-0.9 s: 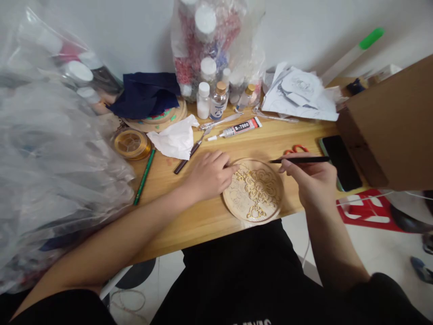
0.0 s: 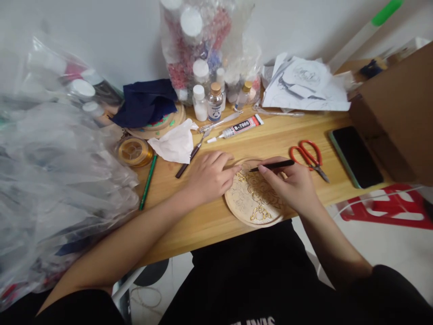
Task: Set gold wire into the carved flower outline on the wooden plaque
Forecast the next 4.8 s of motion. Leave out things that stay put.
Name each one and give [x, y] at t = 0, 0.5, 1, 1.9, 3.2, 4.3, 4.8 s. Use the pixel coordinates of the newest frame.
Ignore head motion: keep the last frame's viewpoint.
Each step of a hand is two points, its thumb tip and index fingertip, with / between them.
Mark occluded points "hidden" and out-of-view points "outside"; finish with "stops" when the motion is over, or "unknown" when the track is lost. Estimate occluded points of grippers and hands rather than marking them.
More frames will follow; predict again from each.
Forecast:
black tweezers: [273, 165] [273, 165] [283, 160] [300, 169] [285, 169] [253, 174] [253, 174]
round wooden flower plaque: [255, 192] [254, 192] [254, 192] [259, 185] [260, 178] [253, 176] [254, 176]
left hand: [232, 174]/[239, 169] [232, 174]/[239, 168] [232, 174]/[239, 167] [233, 190]/[233, 178] [229, 185]/[234, 180] [228, 181]/[230, 179] [226, 182]/[230, 178]
right hand: [260, 168]/[257, 167] [264, 164]/[256, 161] [271, 159]/[264, 153] [294, 175]/[273, 161] [267, 172]/[263, 168] [244, 179]/[237, 174] [245, 179]/[238, 174]

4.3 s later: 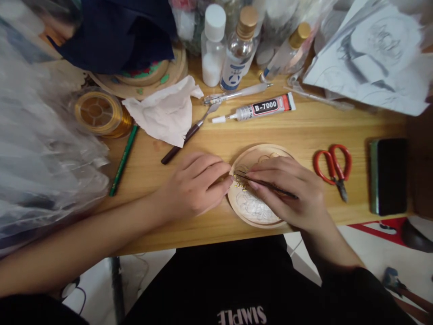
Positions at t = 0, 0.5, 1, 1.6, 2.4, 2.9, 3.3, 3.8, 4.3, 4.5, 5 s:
black tweezers: [267, 184] [267, 184] [269, 183] [266, 184] [309, 166] [369, 167] [301, 204] [269, 190] [269, 191] [266, 192] [265, 191]
left hand: [229, 182]/[233, 181] [227, 183]/[233, 180] [231, 191]/[235, 180] [233, 192]/[236, 184] [229, 193]/[236, 180] [235, 212]/[234, 181] [241, 216]/[235, 185] [236, 205]/[234, 185] [234, 205]/[236, 188] [232, 201]/[234, 187] [228, 196]/[234, 185]
right hand: [252, 185]/[245, 180] [252, 186]/[245, 181] [254, 185]/[246, 179] [251, 186]/[245, 181] [285, 162]/[290, 147] [330, 153]/[347, 145] [276, 198]/[276, 194] [253, 190]/[246, 184] [253, 191]/[246, 186] [250, 191]/[243, 188] [249, 190]/[242, 186]

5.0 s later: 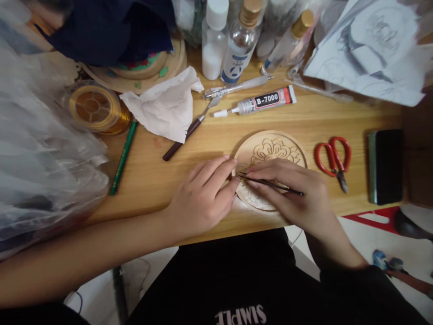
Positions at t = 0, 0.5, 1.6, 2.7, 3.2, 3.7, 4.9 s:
black tweezers: [271, 183] [271, 180] [272, 181] [271, 186] [272, 184] [270, 187] [259, 199]
left hand: [233, 191]/[237, 180] [229, 189]/[236, 179] [228, 184]/[238, 180] [230, 183]/[238, 180] [228, 182]/[237, 179] [229, 182]/[238, 179] [234, 185]/[235, 179]
right hand: [254, 184]/[248, 180] [252, 182]/[248, 176] [255, 183]/[251, 180] [255, 183]/[249, 183] [256, 182]/[250, 181] [256, 183]/[249, 183] [247, 190]/[243, 185]

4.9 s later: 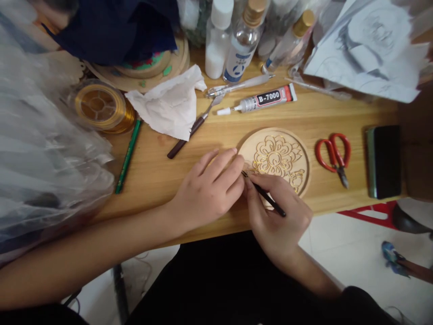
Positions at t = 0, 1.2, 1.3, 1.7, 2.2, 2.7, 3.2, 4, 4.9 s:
black tweezers: [265, 194] [358, 163] [346, 159] [333, 151] [329, 152] [325, 155] [324, 158] [304, 174] [287, 187]
round wooden flower plaque: [272, 167] [290, 164] [285, 162] [278, 156] [275, 153] [273, 153] [275, 155] [275, 160] [273, 160]
left hand: [239, 181]/[239, 176] [252, 187]/[258, 188] [252, 189]/[258, 191] [251, 192]/[259, 192] [251, 190]/[256, 188] [249, 189]/[253, 188] [261, 202]/[266, 201] [268, 209]/[257, 190] [266, 206]/[254, 189]
right hand: [252, 186]/[248, 181] [327, 155]/[344, 149] [317, 153]/[330, 146] [305, 148]/[315, 141] [301, 149]/[308, 141] [296, 152]/[303, 145] [296, 157]/[305, 148] [282, 182]/[280, 179] [272, 193]/[265, 192]

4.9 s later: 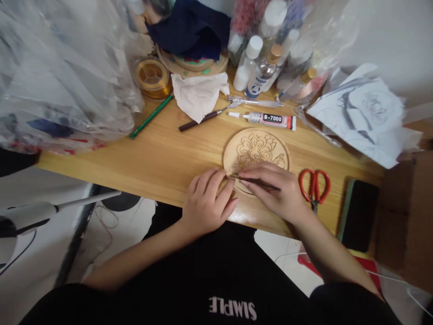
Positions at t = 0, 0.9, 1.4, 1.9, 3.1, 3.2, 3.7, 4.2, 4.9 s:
black tweezers: [256, 181] [262, 180] [253, 181] [251, 182] [252, 182] [252, 183] [250, 185] [253, 181] [278, 186]
left hand: [236, 196]/[233, 180] [233, 193]/[233, 178] [228, 191]/[232, 178] [226, 190]/[231, 178] [221, 183]/[230, 178] [220, 183]/[230, 177] [218, 184]/[230, 177] [217, 180]/[229, 174] [217, 177]/[232, 168]
right hand: [243, 183]/[238, 179] [248, 182]/[243, 178] [240, 182]/[236, 179] [237, 180]/[234, 180] [238, 181]/[236, 180] [237, 181]/[236, 180] [238, 181]/[234, 178] [241, 178]/[234, 176] [257, 186]/[257, 180]

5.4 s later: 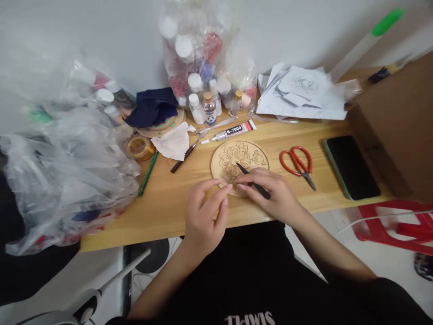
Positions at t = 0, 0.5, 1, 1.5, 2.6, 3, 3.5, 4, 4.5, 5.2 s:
black tweezers: [253, 181] [250, 186] [247, 181] [243, 168] [238, 173] [239, 174] [238, 174] [238, 173] [241, 167] [250, 165]
left hand: [222, 198]/[232, 186] [219, 204]/[228, 192] [218, 202]/[229, 190] [216, 200]/[219, 187] [225, 200]/[225, 186] [223, 198]/[220, 183] [222, 199]/[222, 186] [227, 201]/[226, 187] [223, 200]/[223, 184] [230, 201]/[227, 189]
right hand: [240, 186]/[235, 184] [235, 193]/[230, 191] [233, 189]/[231, 191] [239, 170]/[237, 171] [235, 174]/[235, 177] [235, 177]/[239, 179] [235, 176]/[239, 179] [236, 174]/[240, 180] [238, 174]/[234, 171] [246, 169]/[232, 162]

